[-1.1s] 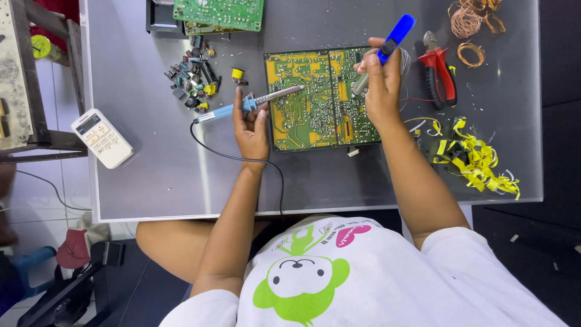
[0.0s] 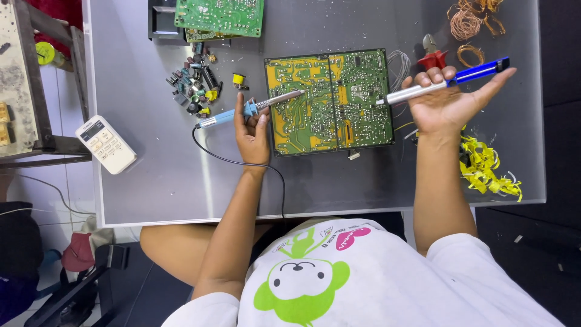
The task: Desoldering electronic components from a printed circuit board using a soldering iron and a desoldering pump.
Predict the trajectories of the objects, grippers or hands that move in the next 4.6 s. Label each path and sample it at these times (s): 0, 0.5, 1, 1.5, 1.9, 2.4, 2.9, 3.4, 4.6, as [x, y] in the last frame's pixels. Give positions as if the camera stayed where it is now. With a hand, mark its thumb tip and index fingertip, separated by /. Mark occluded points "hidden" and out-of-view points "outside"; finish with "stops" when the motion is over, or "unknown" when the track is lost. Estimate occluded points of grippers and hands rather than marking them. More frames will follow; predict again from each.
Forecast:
blue and silver desoldering pump: [443, 84] [445, 75] [425, 67] [411, 67] [412, 56] [446, 67] [456, 72] [424, 69] [411, 59]
right hand: [512, 75]/[451, 80] [470, 62]/[453, 65] [439, 60]/[420, 63] [411, 63]/[401, 65] [414, 49]/[408, 45] [500, 60]/[452, 55] [516, 61]/[450, 75] [440, 62]/[419, 65] [413, 53]/[403, 50]

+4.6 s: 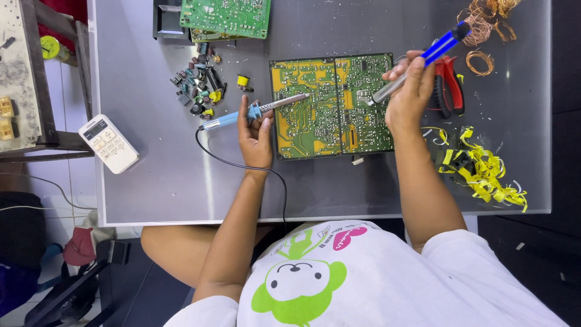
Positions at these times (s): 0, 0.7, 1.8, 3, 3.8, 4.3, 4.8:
blue and silver desoldering pump: [418, 65] [454, 76] [422, 72] [418, 70] [452, 78] [438, 70] [417, 68]
right hand: [420, 60]/[410, 56] [528, 71]/[457, 77] [435, 64]/[417, 71] [417, 68]/[408, 60] [523, 77]/[452, 78] [461, 55]/[435, 67] [427, 58]/[410, 69]

